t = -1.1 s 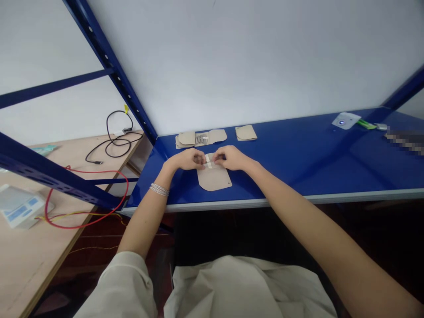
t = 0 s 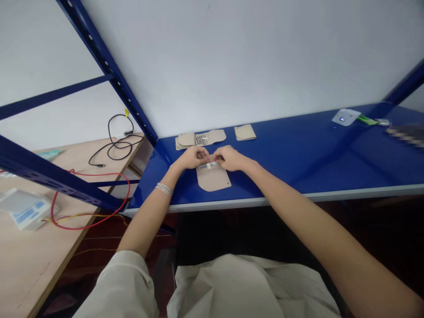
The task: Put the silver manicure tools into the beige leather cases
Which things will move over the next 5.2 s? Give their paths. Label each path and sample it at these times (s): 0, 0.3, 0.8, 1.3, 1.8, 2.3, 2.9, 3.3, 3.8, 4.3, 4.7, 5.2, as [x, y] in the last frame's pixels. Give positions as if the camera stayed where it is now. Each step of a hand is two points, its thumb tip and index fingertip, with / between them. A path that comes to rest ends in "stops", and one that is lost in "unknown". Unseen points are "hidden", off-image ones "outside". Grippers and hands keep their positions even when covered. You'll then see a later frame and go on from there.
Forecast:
right hand: [220, 162]/[212, 163] [220, 162]/[213, 163] [220, 163]/[212, 163] [221, 164]/[213, 163] [221, 164]/[213, 163] [223, 164]/[214, 165] [223, 165]/[214, 165] [218, 166]/[213, 165] [217, 166]/[213, 165] [218, 167]/[214, 167] [219, 169]/[215, 168] [220, 170]/[218, 170]

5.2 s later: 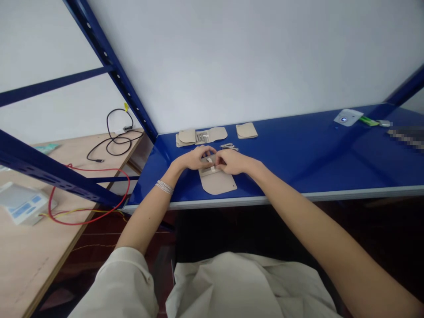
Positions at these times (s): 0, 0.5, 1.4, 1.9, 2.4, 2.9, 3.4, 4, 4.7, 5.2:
beige leather case: [216, 176] [217, 176] [217, 176] [217, 177] [216, 176] [217, 176] [213, 170] stops
slim silver manicure tool: [213, 161] [214, 162] [212, 161] [210, 162] [208, 162] [207, 162] [210, 157] [211, 157] [239, 152] [220, 136]
left hand: [214, 165]/[216, 153] [213, 167]/[217, 154] [213, 168]/[216, 156] [212, 166]/[214, 154] [208, 165]/[210, 153] [201, 162]/[210, 152] [208, 165]/[207, 159] [209, 162]/[210, 160] stops
right hand: [221, 168]/[219, 168] [221, 169]/[221, 169] [213, 169]/[215, 167] [213, 166]/[211, 167] [214, 166]/[212, 170] [214, 167]/[212, 170] [212, 160]/[212, 162] [218, 161]/[213, 164] [241, 155]/[241, 153] [226, 137]/[222, 135]

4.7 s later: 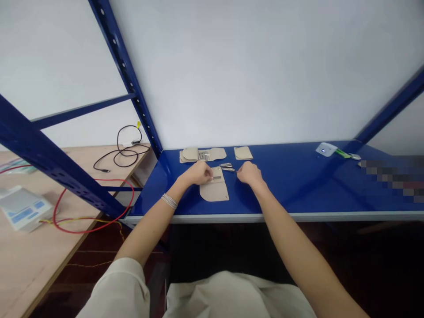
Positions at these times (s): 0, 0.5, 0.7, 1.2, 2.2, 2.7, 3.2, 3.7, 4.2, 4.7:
slim silver manicure tool: [237, 171] [221, 156] [209, 156] [210, 168] [211, 168] [211, 170] [211, 167] [211, 169] stops
right hand: [239, 175]/[238, 173] [226, 158]/[223, 156] [212, 156]/[211, 156] [209, 167]/[210, 166] [210, 169]/[210, 168] [210, 169]/[210, 168] [210, 164]/[210, 162] [211, 170]/[209, 167] [213, 173]/[210, 172] [212, 172]/[210, 172]

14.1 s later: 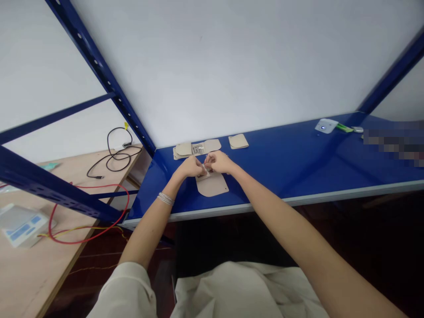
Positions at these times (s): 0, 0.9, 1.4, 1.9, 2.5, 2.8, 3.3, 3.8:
beige leather case: [211, 181] [210, 181] [213, 179] [214, 177] [214, 178] [213, 176] [212, 171] [212, 172]
slim silver manicure tool: [206, 167] [205, 167] [205, 165] [204, 165] [204, 163] [204, 161] [210, 152] [208, 154]
left hand: [204, 173]/[203, 174] [207, 174]/[203, 168] [208, 172]/[204, 164] [208, 172]/[204, 161] [208, 171]/[205, 167] [209, 171]/[203, 167] [208, 166]/[205, 166] [206, 169]/[206, 169]
right hand: [207, 167]/[206, 166] [208, 167]/[206, 166] [207, 166]/[205, 165] [207, 166]/[206, 165] [205, 162]/[205, 161] [205, 159]/[207, 158] [215, 152]/[210, 150] [210, 155]/[211, 154]

